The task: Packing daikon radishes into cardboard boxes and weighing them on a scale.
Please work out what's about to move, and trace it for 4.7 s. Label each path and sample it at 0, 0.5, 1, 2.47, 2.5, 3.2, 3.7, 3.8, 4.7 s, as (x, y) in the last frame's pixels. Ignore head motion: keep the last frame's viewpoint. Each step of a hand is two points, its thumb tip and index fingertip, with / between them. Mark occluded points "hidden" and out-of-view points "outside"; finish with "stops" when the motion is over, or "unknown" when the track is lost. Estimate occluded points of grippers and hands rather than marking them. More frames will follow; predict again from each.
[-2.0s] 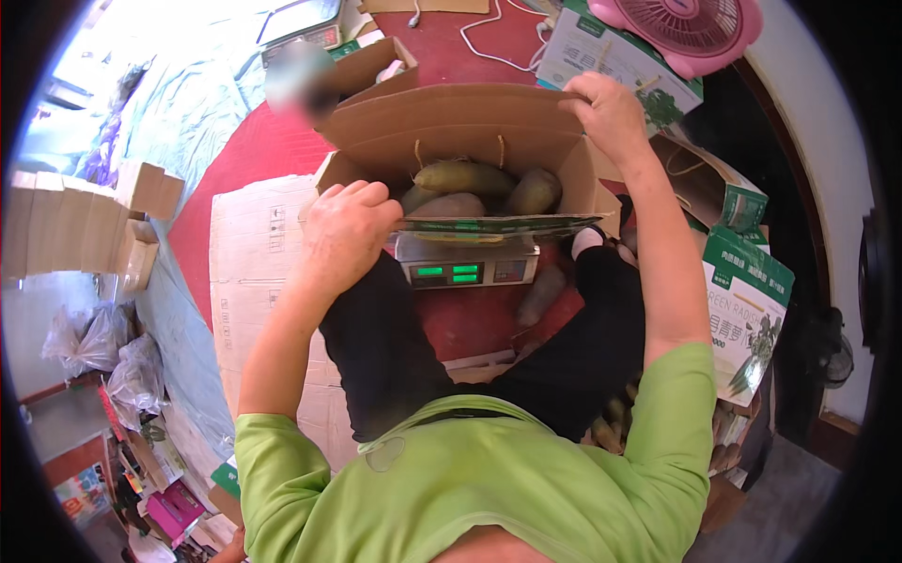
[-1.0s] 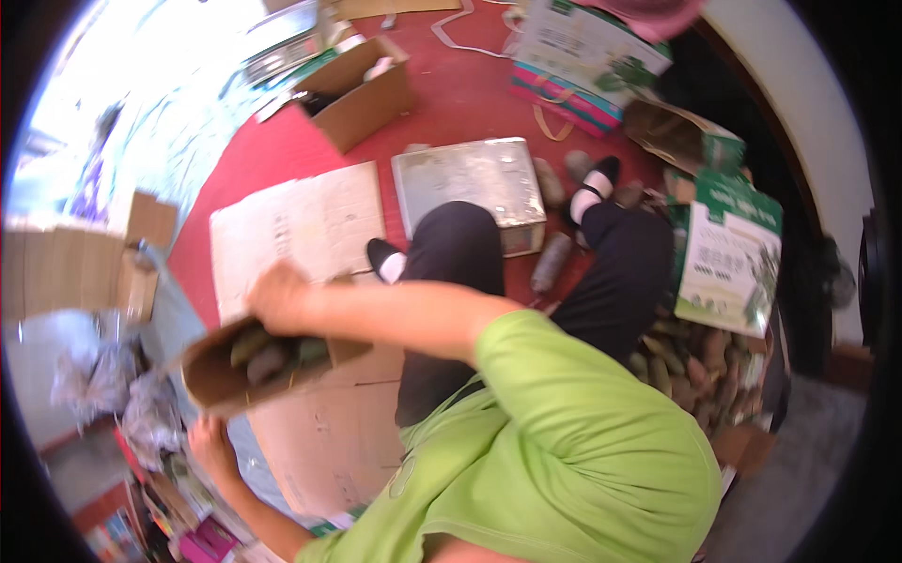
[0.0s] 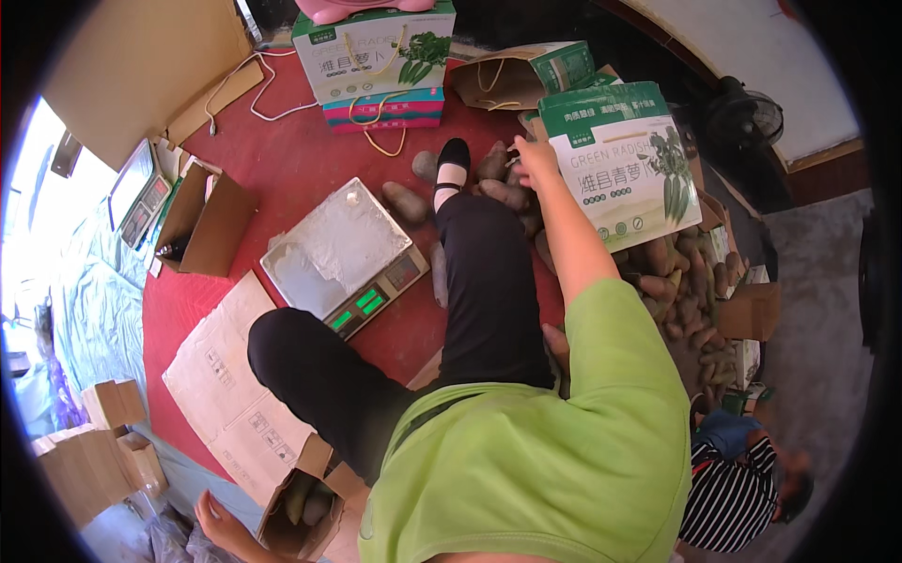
cardboard radish gift box: (620, 166) (624, 168) (631, 175) (278, 242) (279, 237) (346, 221) (348, 220) (349, 216) (341, 211)
green and white radish gift box: hidden hidden hidden (608, 166) (608, 166) (608, 166) (584, 234) (586, 234) (588, 224)
left hand: (208, 498)/(204, 494) (237, 375)/(237, 366) (236, 348)/(235, 336) (224, 316)/(225, 302) (228, 313)/(230, 301) (280, 290)/(280, 283) stops
right hand: (512, 138)/(520, 146) (542, 147)/(539, 158) (660, 128)/(649, 124) (404, 165)/(391, 171) (410, 157)/(399, 164) (565, 200)/(562, 187) (663, 243)/(652, 247) (655, 244)/(641, 247) (680, 248)/(667, 245)

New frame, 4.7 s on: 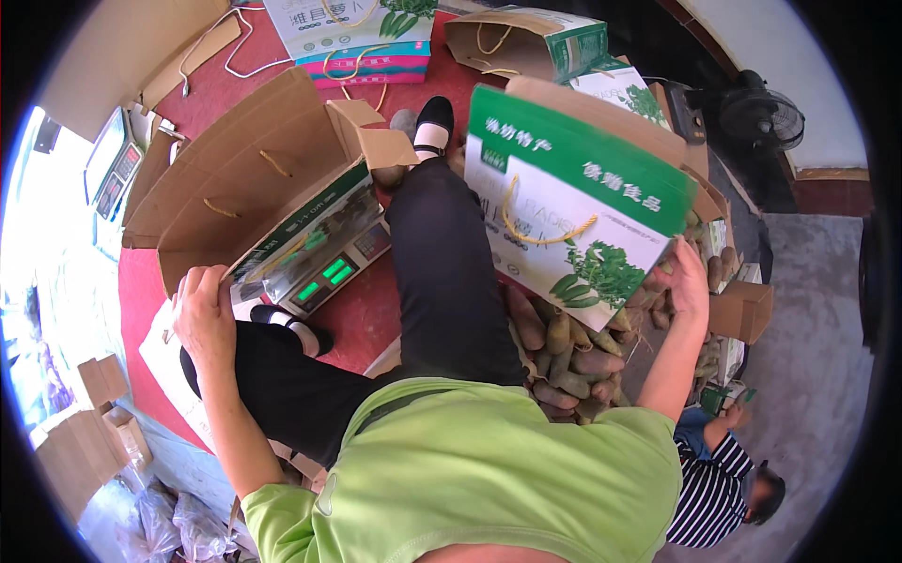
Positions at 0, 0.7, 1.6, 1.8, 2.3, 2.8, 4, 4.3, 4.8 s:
cardboard radish gift box: (265, 197) (264, 197) (268, 190) (266, 188) (261, 185) (275, 194) (269, 194) (257, 199) (248, 206)
green and white radish gift box: (578, 204) (688, 110) (634, 19) (603, 7) (509, 40) stops
green radish with long root: hidden (555, 322) (555, 322) (555, 322) (555, 322) hidden (543, 304) (542, 253) (328, 116)
left hand: (220, 282)/(222, 273) (221, 280)/(222, 273) (217, 284)/(218, 273) (217, 283)/(216, 272) (217, 281)/(218, 270) (209, 299)/(204, 277) (202, 303)/(198, 290) (202, 299)/(200, 288) (212, 300)/(209, 290)
right hand: (679, 240)/(665, 234) (726, 202)/(703, 188) (676, 95)/(654, 82) (652, 72)/(638, 68) (566, 70)/(563, 70) (494, 276)/(493, 272) (541, 312)/(553, 299) (538, 262)/(553, 243) (380, 45)/outside

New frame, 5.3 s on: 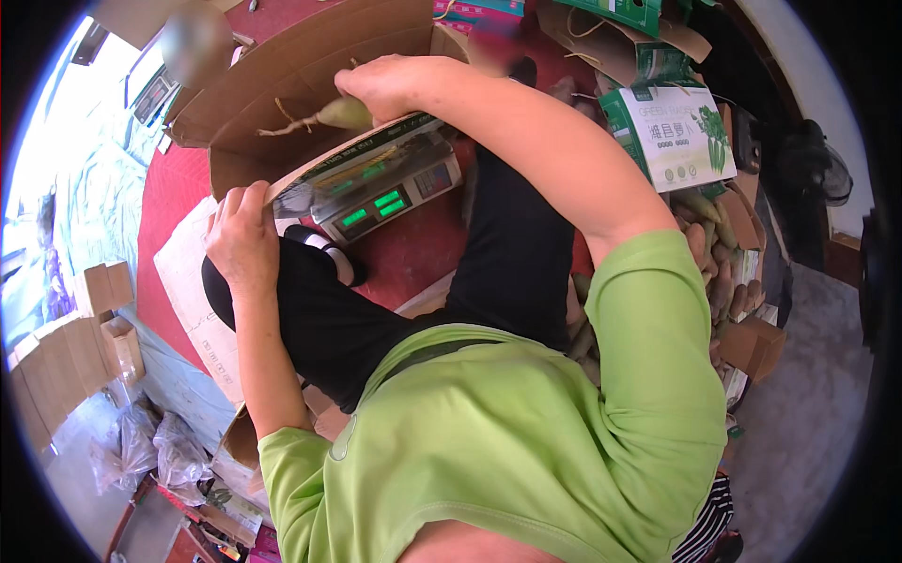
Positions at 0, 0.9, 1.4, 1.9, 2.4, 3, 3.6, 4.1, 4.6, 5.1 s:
cardboard radish gift box: (324, 110) (352, 107) (347, 117) (352, 117) (347, 116) (349, 119) (357, 110) (356, 110) (355, 116) (350, 118)
reddish radish: (567, 290) (567, 290) (555, 269) (570, 271) (644, 90) hidden hidden hidden hidden hidden
green radish: hidden (550, 313) (550, 313) (550, 313) (550, 313) (550, 313) (550, 313) (541, 302) (563, 267) (606, 187)
left hand: (263, 199)/(264, 186) (256, 189)/(251, 177) (258, 191)/(256, 180) (261, 185)/(255, 175) (261, 191)/(262, 179) (260, 190)/(260, 176) (257, 185)/(250, 176) (252, 186)/(244, 178) (261, 190)/(257, 178) (262, 189)/(261, 177)
right hand: (382, 122)/(350, 92) (566, 248)/(575, 240) (546, 281)/(561, 263) (561, 278)/(574, 264) (650, 94)/(672, 72) (392, 97)/(379, 87) (577, 215)/(581, 204) (527, 319)/(544, 306) (531, 317)/(537, 297) (597, 181)/(614, 159)

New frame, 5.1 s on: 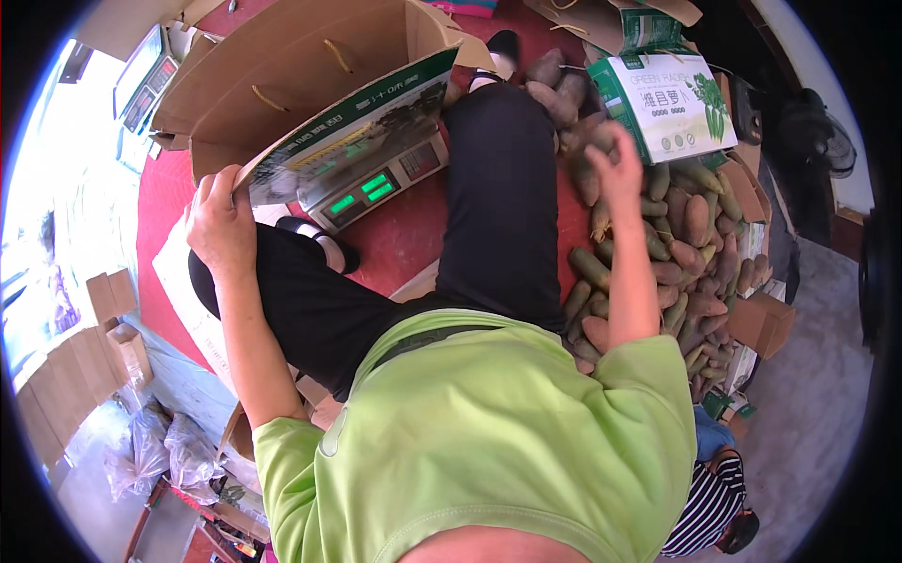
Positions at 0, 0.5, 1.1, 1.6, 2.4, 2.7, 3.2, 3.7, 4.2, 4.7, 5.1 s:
green radish: (595, 152) (339, 75) hidden hidden hidden hidden hidden hidden hidden hidden hidden
green radish: (576, 300) (576, 300) (576, 300) (576, 300) (577, 304) (580, 301) (605, 225) outside (372, 73) hidden hidden
left hand: (238, 180)/(236, 169) (240, 179)/(238, 168) (237, 178)/(233, 168) (231, 175)/(226, 165) (238, 173)/(233, 164) (238, 172)/(234, 161) (240, 174)/(237, 163) (245, 182)/(240, 170) (239, 176)/(237, 163) (229, 179)/(224, 169) (215, 192)/(209, 183)
right hand: (589, 150)/(606, 126) (381, 13)/outside (570, 218)/(573, 209) (537, 300)/(548, 288) (592, 319)/(589, 308) (595, 311)/(593, 303) (613, 229)/(620, 205) outside (494, 9)/outside (579, 241)/(583, 232) (607, 284)/(615, 269)

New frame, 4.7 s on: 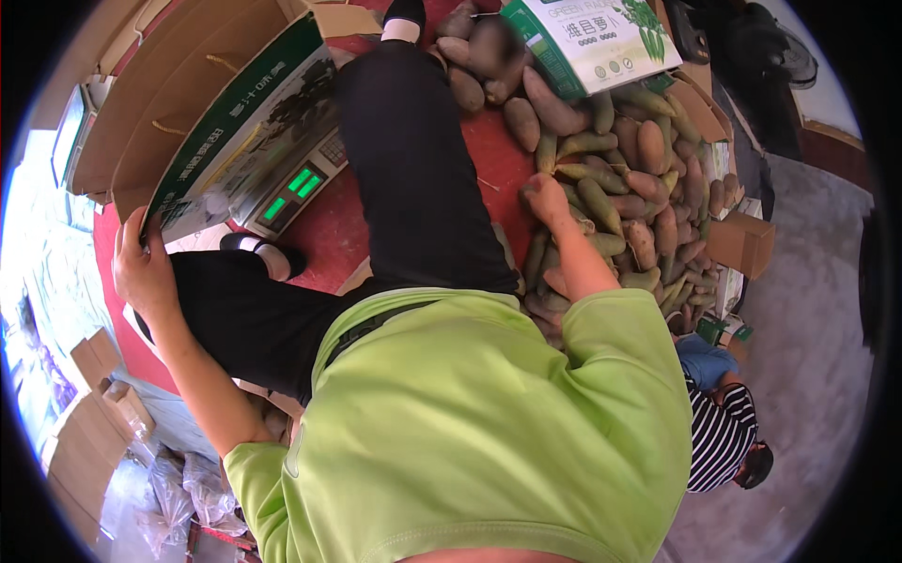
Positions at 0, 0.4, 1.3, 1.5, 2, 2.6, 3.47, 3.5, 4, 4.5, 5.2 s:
cardboard radish gift box: (225, 113) (221, 116) (213, 131) (209, 133) (210, 136) (221, 122) (221, 119) (220, 118) (224, 128) (213, 133) (214, 134)
green radish: (544, 211) (547, 208) (532, 157) (490, 65) (73, 162) hidden hidden hidden hidden hidden hidden
pale green radish: hidden hidden hidden hidden hidden (563, 244) (575, 221) (574, 219) (559, 217) (535, 89) (190, 123)
left hand: (150, 218)/(144, 210) (143, 234)/(136, 226) (148, 225)/(142, 222) (148, 228)/(141, 229) (149, 228)/(143, 226) (145, 229)/(136, 226) (144, 229)/(136, 225) (143, 229)/(135, 225) (143, 225)/(135, 221) (146, 226)/(140, 223) (149, 224)/(142, 221)
right hand: (527, 191)/(530, 181) (567, 230)/(573, 213) (551, 184)/(563, 160) (543, 100)/(554, 67) (255, 20)/outside (504, 94)/(504, 81) (568, 245)/(567, 232) (569, 245)/(568, 232) (558, 221)/(561, 204) (548, 87)/(564, 62) (239, 3)/outside

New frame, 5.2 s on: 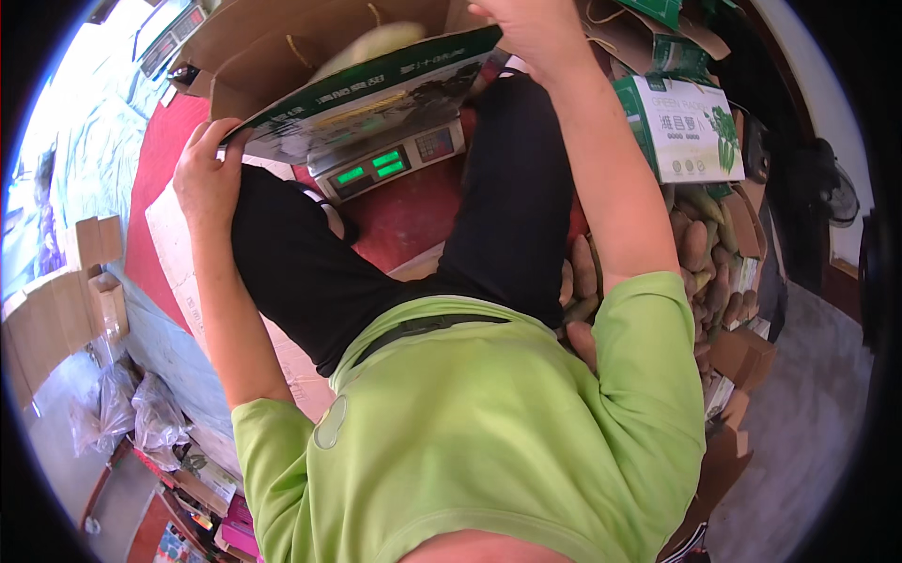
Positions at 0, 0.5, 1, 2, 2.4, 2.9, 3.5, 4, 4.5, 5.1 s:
brownish radish: (584, 265) (584, 265) (581, 262) (573, 255) (598, 198) outside (354, 57) stops
left hand: (244, 129)/(237, 123) (234, 128)/(224, 117) (232, 134)/(222, 124) (242, 128)/(233, 122) (241, 129)/(232, 123) (243, 138)/(238, 132) (243, 134)/(235, 124) (224, 134)/(222, 123) (234, 132)/(222, 121) (242, 132)/(225, 121)
right hand: outside (585, 199)/(588, 192) (569, 301)/(576, 279) (563, 271)/(564, 244) (591, 213)/(608, 192) outside outside (581, 215)/(586, 210) (550, 246)/(561, 232) (537, 262)/(555, 241)

